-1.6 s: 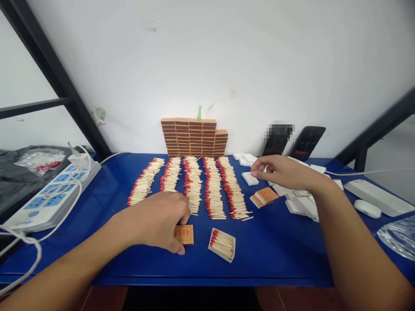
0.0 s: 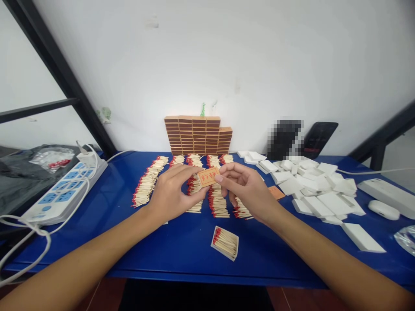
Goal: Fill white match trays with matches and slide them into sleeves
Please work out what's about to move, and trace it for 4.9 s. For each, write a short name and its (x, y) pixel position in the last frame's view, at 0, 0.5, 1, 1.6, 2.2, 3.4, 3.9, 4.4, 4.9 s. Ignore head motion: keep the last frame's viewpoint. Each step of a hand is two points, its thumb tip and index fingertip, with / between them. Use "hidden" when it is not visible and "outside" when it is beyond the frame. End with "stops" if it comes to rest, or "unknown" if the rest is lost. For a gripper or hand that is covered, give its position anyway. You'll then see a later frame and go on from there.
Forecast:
orange matchbox sleeve: (209, 177) (213, 178) (221, 172) (273, 183) (274, 188) (258, 143) (229, 121) stops
pair of orange matchbox sleeves: (276, 193) (276, 193) (276, 193) (276, 193) (268, 198) (252, 145) (224, 125) stops
white match tray: hidden (202, 181) (206, 176) (208, 189) (209, 190) (207, 193) stops
left hand: (205, 185)/(206, 172) (210, 191)/(208, 171) (209, 188)/(203, 169) (210, 197)/(207, 182) (210, 199)/(207, 185) (208, 201)/(205, 188) stops
right hand: (216, 178)/(219, 176) (219, 175)/(222, 182) (226, 168)/(233, 175) (276, 175)/(270, 176) (272, 205)/(265, 187) (244, 154)/(249, 147) (224, 132)/(229, 124) (221, 127)/(233, 120) (224, 126)/(238, 121)

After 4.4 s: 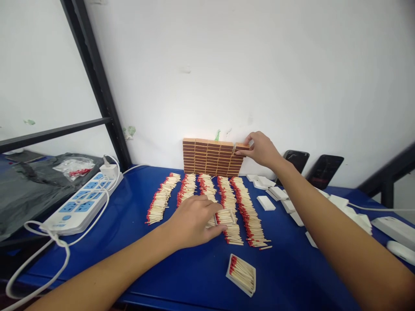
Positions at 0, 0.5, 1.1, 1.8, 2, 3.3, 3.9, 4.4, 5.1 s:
white match tray: (224, 218) (224, 217) (222, 214) (222, 214) (222, 213) (214, 199) (197, 192) (182, 191) (177, 180)
white match tray: (241, 274) (241, 274) (241, 274) (241, 274) (241, 274) (241, 272) (227, 216) (203, 212) (189, 230)
left hand: (226, 227)/(222, 213) (226, 228)/(221, 213) (225, 225)/(220, 210) (225, 224)/(220, 209) (225, 223)/(220, 208) (218, 210)/(214, 195) (199, 198)/(199, 187) (184, 199)/(183, 187) (180, 187)/(178, 177)
right hand: (235, 151)/(247, 146) (239, 151)/(251, 147) (235, 154)/(249, 148) (235, 155)/(248, 146) (235, 154)/(247, 144) outside/(247, 265) (227, 228)/(229, 218) (201, 223)/(203, 212) (189, 239)/(190, 231)

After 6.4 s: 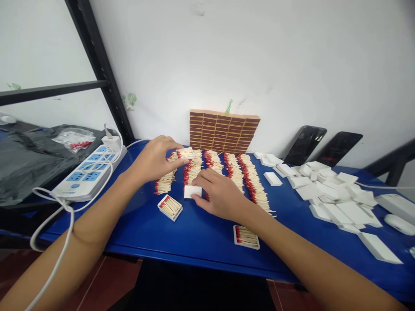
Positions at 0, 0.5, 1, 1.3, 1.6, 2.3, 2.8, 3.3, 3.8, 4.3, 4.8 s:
white match tray: (185, 154) (186, 155) (185, 155) (184, 154) (184, 154) (188, 158) (190, 160) (188, 158) (186, 156) (186, 156) (192, 163)
white match tray: (193, 192) (192, 194) (193, 192) (197, 203) (194, 210) (278, 168) hidden hidden hidden hidden hidden
white match tray: (246, 237) (246, 237) (246, 237) (246, 237) (246, 237) (246, 237) (246, 236) (208, 216) (201, 215) (201, 217) (200, 219)
left hand: (188, 160)/(185, 152) (188, 161)/(184, 153) (188, 161)/(184, 153) (188, 161)/(183, 152) (188, 161)/(184, 153) (191, 165)/(188, 155) (193, 166)/(190, 156) (192, 165)/(188, 155) (190, 162)/(186, 154) (189, 162)/(185, 154) (195, 173)/(193, 158)
right hand: (195, 194)/(194, 189) (194, 200)/(192, 190) (195, 197)/(192, 187) (200, 210)/(200, 202) (197, 219)/(196, 210) (271, 167)/(280, 168) (252, 252)/(245, 227) (211, 225)/(209, 217) (202, 226)/(199, 213) (206, 227)/(203, 216) (207, 173)/(207, 177)

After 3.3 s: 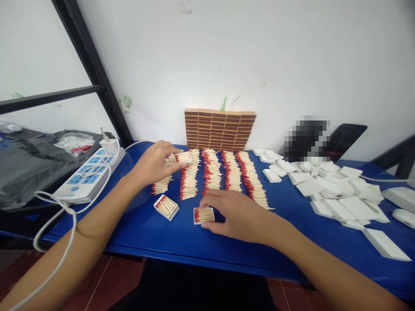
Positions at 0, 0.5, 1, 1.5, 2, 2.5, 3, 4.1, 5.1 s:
white match tray: (184, 158) (181, 156) (181, 156) (187, 162) (189, 168) (189, 172) (188, 175) (195, 161) hidden
white match tray: (204, 215) (197, 214) (197, 216) stops
left hand: (187, 165)/(183, 155) (185, 162)/(181, 154) (184, 162)/(180, 154) (190, 173)/(189, 158) (191, 179)/(192, 164) (188, 164)/(186, 159) (187, 160)/(182, 161) stops
right hand: (206, 224)/(205, 216) (198, 225)/(195, 212) (201, 226)/(199, 215) (202, 173)/(203, 177) (192, 167)/(194, 170) (192, 172)/(195, 174) (192, 175)/(194, 176) (204, 163)/(203, 159) (199, 231)/(201, 215)

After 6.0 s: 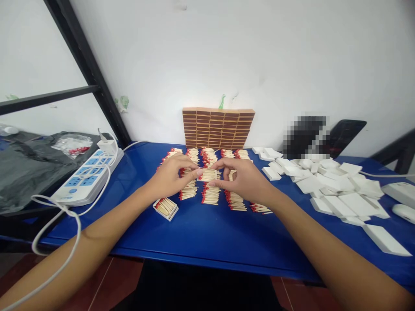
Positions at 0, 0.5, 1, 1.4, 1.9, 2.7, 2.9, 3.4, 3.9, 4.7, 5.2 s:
white match tray: (207, 175) (205, 175) (212, 176) (212, 176) (212, 174) (240, 149) (286, 152) hidden hidden hidden hidden
white match tray: (166, 207) (166, 207) (166, 207) (166, 207) (166, 207) (166, 207) (166, 207) (166, 207) (166, 207) (165, 207) (196, 171)
left hand: (204, 171)/(200, 177) (204, 167)/(196, 177) (200, 169)/(199, 166) (187, 156)/(186, 156) (187, 157)/(185, 158) (187, 158)/(184, 159) (187, 159)/(185, 159) (187, 159)/(185, 160) (186, 158)/(184, 159) (186, 157)/(183, 159) (192, 161)/(190, 166)
right hand: (209, 183)/(211, 172) (211, 171)/(212, 176) (215, 174)/(218, 176) (217, 177)/(221, 179) (218, 175)/(221, 175) (248, 152)/(251, 153) (292, 150)/(297, 151) (208, 187)/(210, 184) (213, 177)/(216, 180) (161, 222)/(175, 204) (199, 182)/(201, 173)

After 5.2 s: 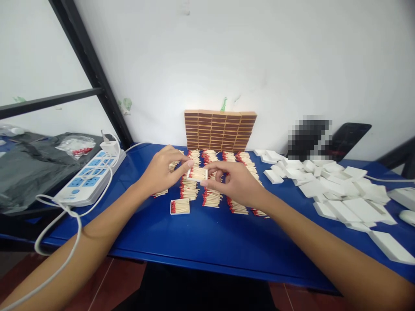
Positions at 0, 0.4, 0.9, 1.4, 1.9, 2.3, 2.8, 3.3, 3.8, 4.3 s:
white match tray: (197, 174) (203, 175) (202, 169) (193, 149) (193, 149) (192, 148) (192, 148) (193, 148) (192, 145) (193, 145)
left hand: (194, 163)/(191, 168) (201, 168)/(191, 179) (191, 157)/(184, 169) (175, 145)/(173, 153) (175, 145)/(172, 154) (173, 144)/(172, 153) (173, 144)/(171, 153) (174, 145)/(171, 154) stops
right hand: (200, 184)/(203, 175) (207, 179)/(208, 171) (208, 166)/(209, 171) (196, 148)/(198, 149) stops

